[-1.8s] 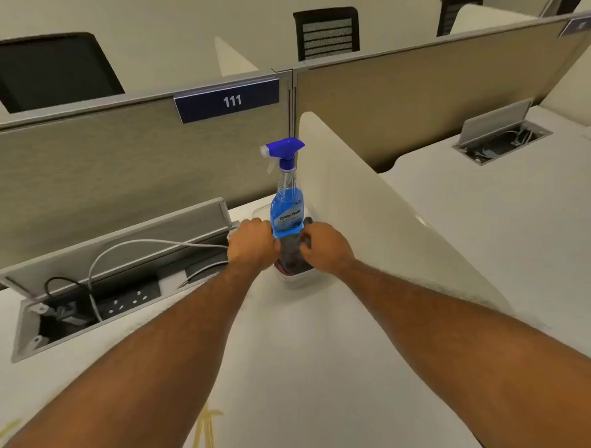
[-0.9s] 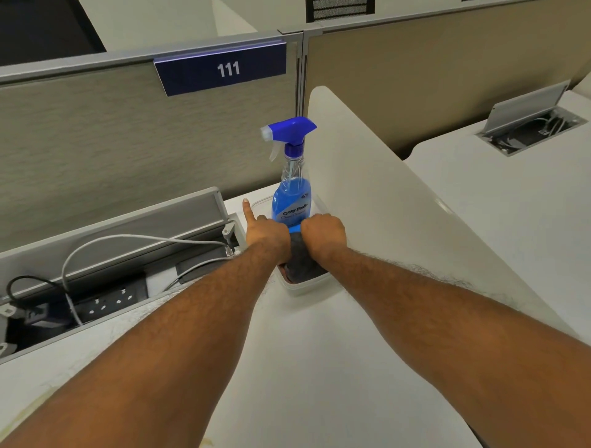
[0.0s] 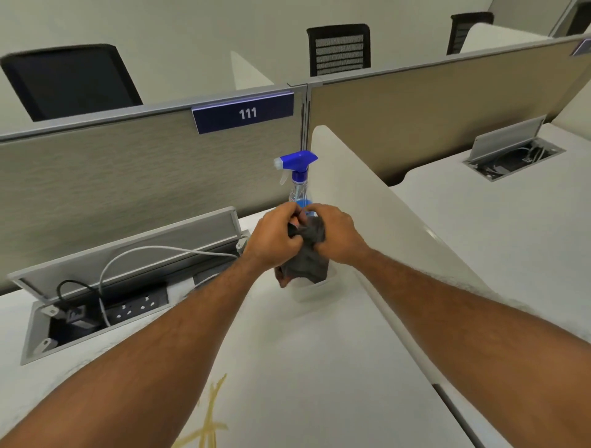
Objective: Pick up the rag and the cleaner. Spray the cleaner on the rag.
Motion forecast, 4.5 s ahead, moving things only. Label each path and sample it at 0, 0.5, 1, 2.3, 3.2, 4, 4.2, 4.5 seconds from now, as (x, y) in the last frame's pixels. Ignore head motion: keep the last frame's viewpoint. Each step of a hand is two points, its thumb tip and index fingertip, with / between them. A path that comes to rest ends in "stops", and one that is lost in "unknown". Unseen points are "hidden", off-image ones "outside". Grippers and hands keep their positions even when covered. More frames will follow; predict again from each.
gray and orange rag: (304, 251) (265, 261) (204, 395) (184, 373) (156, 370) outside outside outside
blue cleaner spray bottle: (299, 195) (299, 195) (299, 195) (299, 195) (291, 193) outside outside outside
left hand: (295, 237)/(303, 224) (227, 231)/(213, 189) (155, 380)/(177, 375) (155, 350)/(181, 341) (124, 351)/(155, 334) outside/(64, 398) outside/(60, 408) outside/(48, 416)
right hand: (309, 242)/(307, 214) (292, 240)/(290, 232) (192, 376)/(187, 359) (301, 211)/(316, 196) (278, 165)/(302, 154) outside outside outside

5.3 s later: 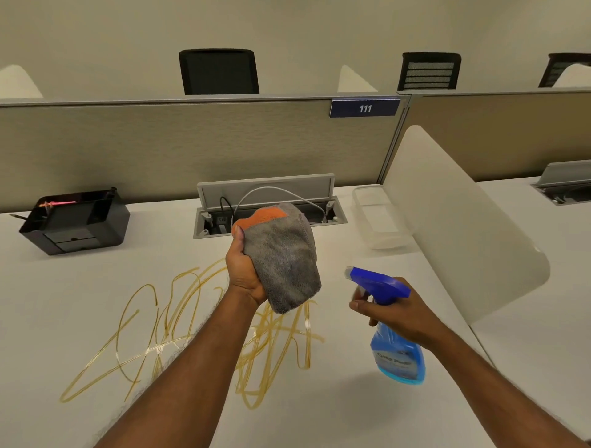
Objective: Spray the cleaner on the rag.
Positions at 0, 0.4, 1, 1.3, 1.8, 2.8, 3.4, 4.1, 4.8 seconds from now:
gray and orange rag: (280, 256) (292, 254) (309, 248) (314, 243) (314, 242) (321, 248) (326, 250) (310, 265) (248, 333)
blue cleaner spray bottle: (394, 339) (389, 300) (410, 188) (396, 189) (411, 187) (409, 227) (409, 241) stops
left hand: (240, 228)/(270, 224) (258, 225)/(281, 225) (282, 223)/(303, 222) (288, 218)/(305, 218) (289, 218)/(302, 218) (297, 222)/(312, 223) (302, 224)/(317, 224) (281, 233)/(305, 234) (223, 271)/(259, 302)
right hand: (354, 305)/(358, 295) (386, 263)/(382, 256) (412, 142)/(413, 142) (397, 153)/(398, 150) (414, 148)/(415, 146) (405, 199)/(406, 195) (407, 215)/(412, 207) (383, 270)/(411, 244) (285, 299)/(282, 292)

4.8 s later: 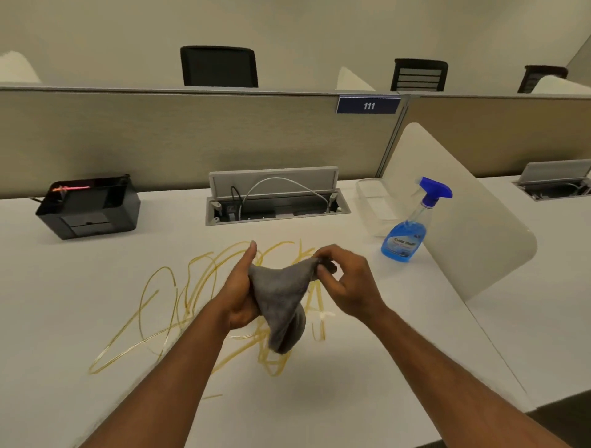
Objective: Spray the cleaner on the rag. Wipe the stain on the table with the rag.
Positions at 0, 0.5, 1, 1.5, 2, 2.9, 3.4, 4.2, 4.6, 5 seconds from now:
gray and orange rag: (281, 297) (274, 306) (239, 352) (200, 348) (201, 346) (214, 328) (229, 323) (201, 357) (211, 330) (233, 346)
left hand: (257, 242)/(284, 275) (294, 344)/(272, 327) (144, 357)/(147, 353) (125, 329)/(128, 328) (138, 324)/(136, 323) (89, 331)/(88, 325) (84, 339)/(88, 324) (86, 358)/(86, 339) stops
right hand: (317, 264)/(313, 260) (279, 265)/(279, 263) (300, 270)/(299, 272) (257, 284)/(261, 286) (208, 304)/(235, 285) (185, 302)/(218, 270) (199, 295)/(233, 272) (164, 344)/(186, 305) (173, 309)/(208, 278) (203, 323)/(222, 292)

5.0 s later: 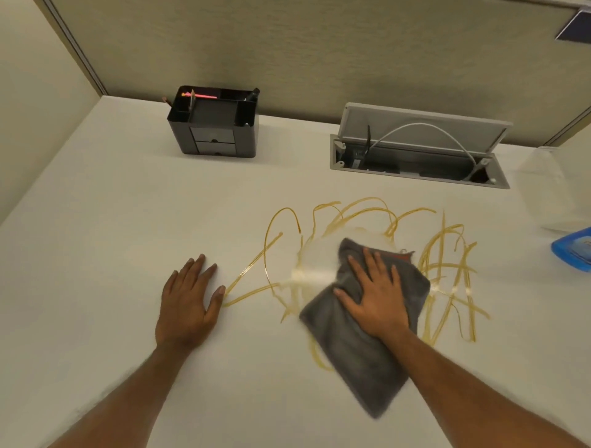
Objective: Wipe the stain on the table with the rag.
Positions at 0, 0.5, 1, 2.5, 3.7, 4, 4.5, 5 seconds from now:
gray and orange rag: (368, 320) (379, 345) (365, 351) (346, 304) (343, 319) (304, 321) (293, 310) (301, 306)
left hand: (217, 287)/(213, 268) (218, 287)/(213, 268) (219, 289)/(213, 268) (218, 287)/(212, 269) (217, 287)/(212, 268) (217, 287)/(212, 268) (193, 283)/(183, 260) (194, 283)/(183, 261)
right hand: (338, 285)/(355, 254) (348, 314)/(358, 277) (337, 320)/(339, 286) (315, 273)/(338, 243) (306, 292)/(323, 255) (260, 314)/(276, 266) (251, 294)/(271, 253) (259, 287)/(285, 246)

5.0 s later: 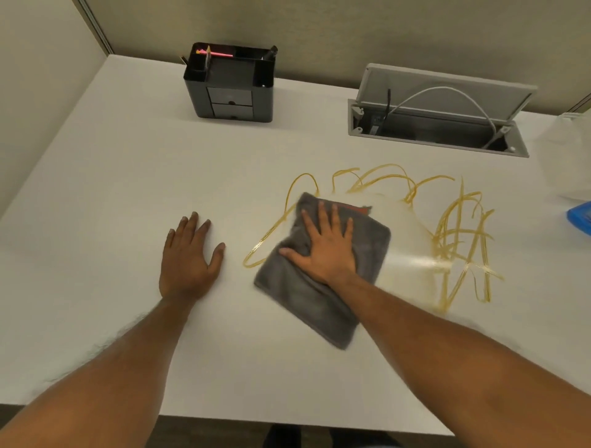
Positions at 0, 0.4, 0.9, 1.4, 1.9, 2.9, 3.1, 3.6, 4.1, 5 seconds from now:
gray and orange rag: (323, 268) (343, 318) (316, 307) (295, 288) (276, 297) (273, 254) (284, 295) (270, 260) (293, 240) (293, 278)
left hand: (219, 245)/(205, 224) (218, 245)/(205, 224) (204, 250)/(204, 224) (205, 249)/(205, 224) (209, 239)/(206, 224) (210, 240)/(197, 216) (211, 239)/(200, 218) (212, 239)/(205, 223) (214, 240)/(205, 224) (206, 245)/(203, 222)
right hand: (283, 249)/(306, 211) (308, 299)/(313, 257) (281, 295)/(279, 254) (265, 274)/(256, 241) (239, 294)/(234, 253) (232, 246)/(238, 208) (254, 290)/(239, 254) (233, 254)/(229, 224) (252, 226)/(266, 194) (263, 289)/(245, 258)

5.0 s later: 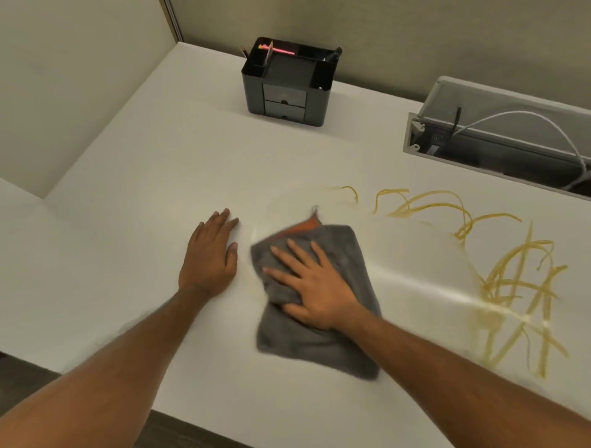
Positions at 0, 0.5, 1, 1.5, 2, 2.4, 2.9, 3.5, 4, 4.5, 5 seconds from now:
gray and orange rag: (314, 297) (309, 236) (331, 287) (295, 301) (298, 275) (327, 260) (352, 239) (359, 219) (361, 219) (364, 240) (358, 261)
left hand: (231, 245)/(233, 220) (234, 241)/(227, 213) (217, 232)/(214, 214) (220, 233)/(216, 215) (231, 240)/(221, 220) (259, 227)/(246, 208) (268, 215)/(257, 195) (265, 214)/(256, 194) stops
right hand: (280, 303)/(268, 266) (268, 218)/(283, 184) (304, 266)/(292, 247) (257, 313)/(247, 271) (251, 288)/(254, 239) (284, 244)/(297, 205) (317, 212)/(333, 182) (327, 193)/(344, 168) (328, 195)/(339, 167) (344, 212)/(339, 191) (335, 245)/(322, 220)

